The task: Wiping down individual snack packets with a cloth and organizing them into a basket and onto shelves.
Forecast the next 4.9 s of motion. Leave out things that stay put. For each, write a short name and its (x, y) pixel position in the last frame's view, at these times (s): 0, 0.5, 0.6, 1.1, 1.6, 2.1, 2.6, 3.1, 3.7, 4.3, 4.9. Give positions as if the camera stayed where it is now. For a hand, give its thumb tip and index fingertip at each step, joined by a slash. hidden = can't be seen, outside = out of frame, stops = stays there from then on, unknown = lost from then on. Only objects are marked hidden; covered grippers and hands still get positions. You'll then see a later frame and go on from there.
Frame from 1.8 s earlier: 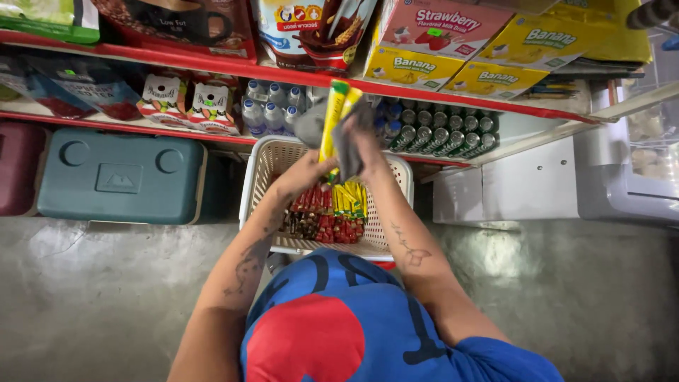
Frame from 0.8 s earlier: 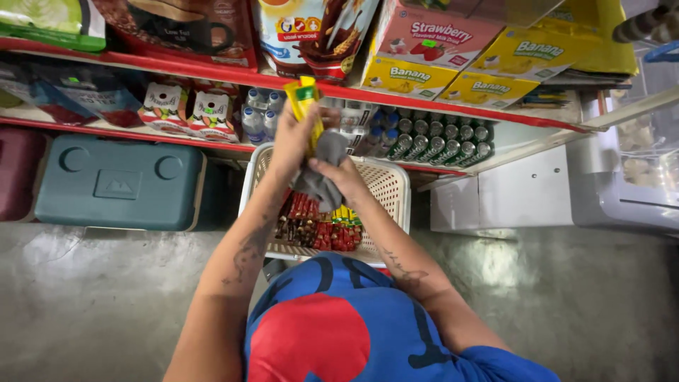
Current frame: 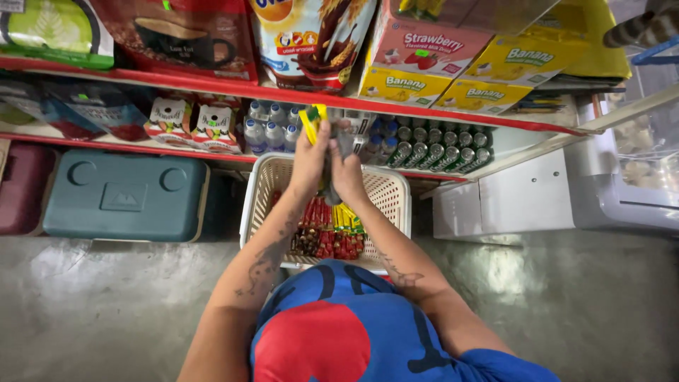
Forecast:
gray cloth: (338, 159) (380, 167) (396, 155) (493, 25) (475, 5) outside outside (509, 3) (474, 25) (460, 53) (452, 25)
bunch of yellow stick packets: (313, 125) (395, 106) (429, 89) outside outside outside outside outside outside outside outside
left hand: (333, 125)/(334, 114) (421, 131)/(411, 97) (453, 118)/(453, 67) outside outside outside outside outside outside outside outside
right hand: (323, 142)/(318, 156) (370, 144)/(378, 116) (387, 122)/(400, 125) outside outside outside outside outside outside (447, 6)/outside outside

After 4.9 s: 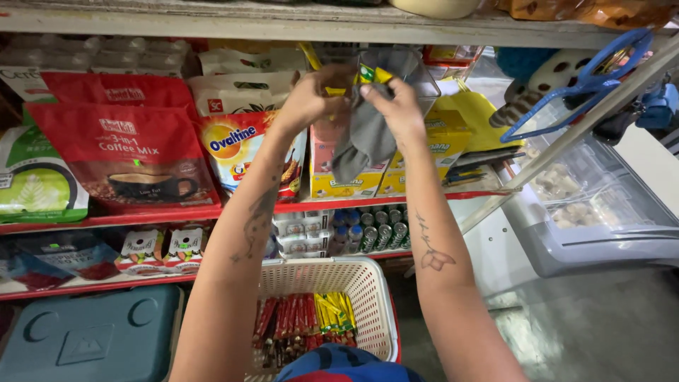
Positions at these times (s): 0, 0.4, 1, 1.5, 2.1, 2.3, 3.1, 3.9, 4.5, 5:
gray cloth: (363, 138) (366, 136) (370, 135) (376, 198) (363, 373) (364, 365) (364, 366) (345, 329) (342, 266) (366, 273)
bunch of yellow stick packets: (361, 81) (353, 92) (341, 96) (341, 96) hidden hidden hidden hidden hidden hidden
bunch of yellow stick packets: hidden hidden hidden hidden hidden hidden (358, 328) (284, 307) (341, 240) (358, 235)
left hand: (346, 102)/(350, 72) (342, 76)/(328, 80) (333, 82)/(306, 70) (319, 172)/(315, 163) (320, 367)/(318, 370) (349, 350)/(350, 351) (348, 335)/(350, 353) (305, 312)/(310, 324) (324, 285)/(322, 264) (352, 279)/(350, 255)
right hand: (364, 93)/(367, 85) (360, 94)/(369, 75) (369, 95)/(374, 88) (383, 167)/(390, 159) (352, 351)/(358, 347) (355, 342)/(356, 332) (358, 342)/(365, 347) (354, 290)/(349, 290) (326, 249)/(348, 238) (352, 242)/(366, 236)

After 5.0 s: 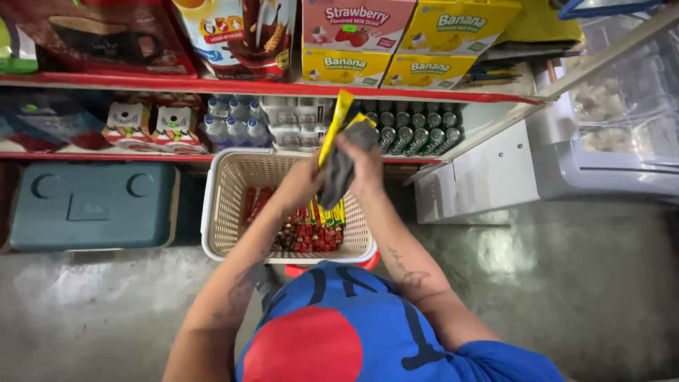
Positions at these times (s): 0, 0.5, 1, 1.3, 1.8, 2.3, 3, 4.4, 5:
gray cloth: (342, 164) (300, 174) (337, 114) (311, 140) (282, 166) (315, 151) (309, 162) (294, 184) (276, 126)
bunch of yellow stick packets: (337, 125) (345, 122) (266, 126) (294, 144) (293, 124) (272, 127) (297, 114) (259, 141) (247, 119)
left hand: (326, 168)/(327, 146) (308, 177)/(305, 173) (275, 154)/(274, 145) (292, 172)/(291, 169) (282, 161)/(284, 147) (279, 148)/(279, 142) (299, 158)/(300, 169) (271, 117)/(262, 118) (259, 107)/(265, 114)
right hand: (330, 132)/(348, 129) (286, 187)/(276, 149) (366, 87)/(341, 82) (299, 135)/(312, 133) (276, 134)/(297, 128) (318, 117)/(323, 111) (289, 136)/(307, 128) (264, 167)/(285, 134) (292, 136)/(292, 112)

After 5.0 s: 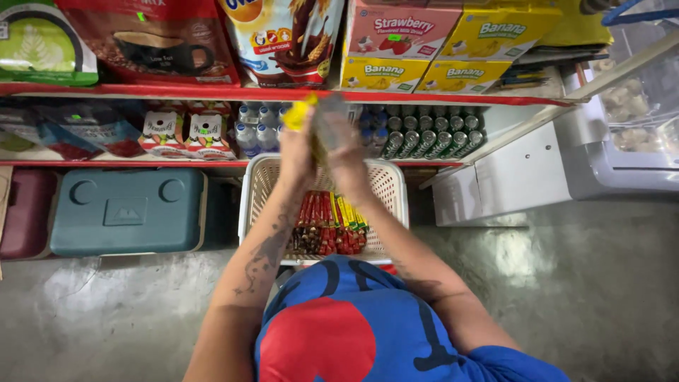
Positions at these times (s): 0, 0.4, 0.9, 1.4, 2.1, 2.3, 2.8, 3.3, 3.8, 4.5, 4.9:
gray cloth: (330, 127) (320, 139) (336, 127) (366, 123) (385, 61) (392, 39) outside outside outside outside outside
bunch of yellow stick packets: (302, 122) (299, 114) (310, 111) (324, 131) (416, 100) (440, 16) outside outside outside outside outside
left hand: (315, 110)/(318, 116) (310, 111)/(313, 109) (318, 102)/(321, 92) (321, 101)/(324, 91) (431, 115)/(439, 78) (447, 40)/outside outside outside outside outside outside
right hand: (347, 137)/(345, 114) (308, 143)/(328, 103) (323, 125)/(347, 96) (359, 141)/(376, 104) (388, 96)/(395, 71) (398, 40)/outside outside outside outside outside outside

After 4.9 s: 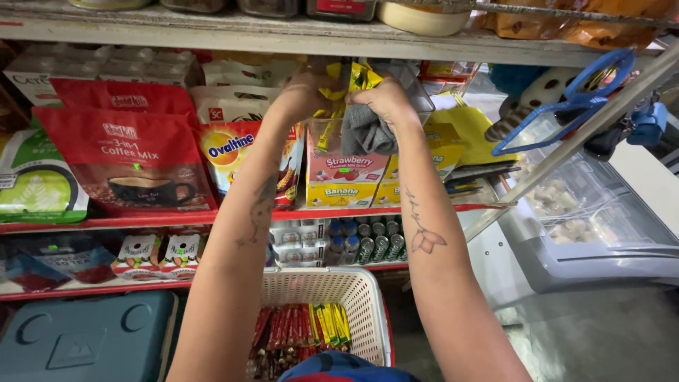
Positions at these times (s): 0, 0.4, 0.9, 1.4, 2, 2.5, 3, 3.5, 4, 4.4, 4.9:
gray cloth: (366, 129) (373, 132) (376, 127) (361, 119) (373, 124) (368, 122) (363, 124) (362, 120) (378, 187) (352, 356) outside
bunch of yellow stick packets: (359, 81) (370, 79) (375, 75) (349, 75) (354, 69) (353, 73) (352, 77) (354, 77) (344, 97) hidden hidden
left hand: (331, 108)/(339, 89) (341, 85)/(334, 67) (352, 97)/(347, 94) (325, 87)/(299, 62) (333, 103)/(316, 64) (342, 72)/(332, 64) (341, 79)/(327, 68) (342, 89)/(336, 84) (345, 99)/(345, 95) (321, 251)/(326, 245) (358, 356)/(359, 357)
right hand: (352, 100)/(358, 95) (356, 102)/(364, 97) (360, 96)/(372, 92) (335, 87)/(358, 81) (342, 89)/(351, 78) (355, 86)/(370, 83) (360, 89)/(381, 71) (365, 84)/(369, 71) (398, 147)/(400, 138) (342, 346)/(344, 331) (369, 360)/(374, 359)

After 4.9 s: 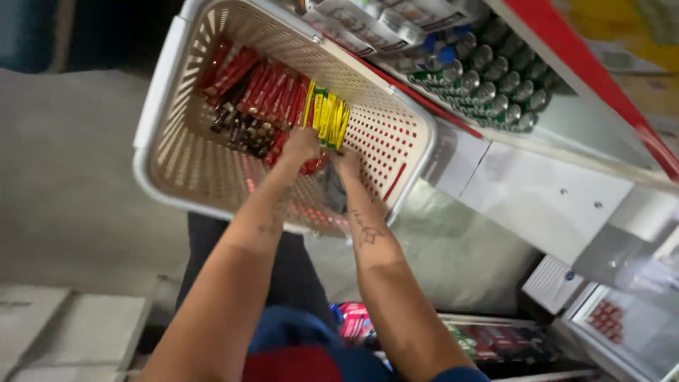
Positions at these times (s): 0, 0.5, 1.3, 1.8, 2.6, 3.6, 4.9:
gray cloth: (333, 189) (331, 171) (319, 192) (314, 88) (333, 42) (433, 124) (340, 93)
bunch of yellow stick packets: hidden (339, 113) (306, 115) (288, 87) (339, 83) (460, 33) outside
left hand: (313, 142)/(313, 141) (332, 117)/(324, 131) (321, 128)/(313, 132) (303, 107)/(295, 88) (338, 120)/(325, 98) (415, 133)/(384, 145) (334, 70)/(329, 71)
right hand: (325, 154)/(329, 153) (342, 125)/(341, 131) (308, 165)/(315, 153) (290, 40)/(305, 41) outside/(369, 8) (491, 11)/(476, 27) outside/(362, 9)

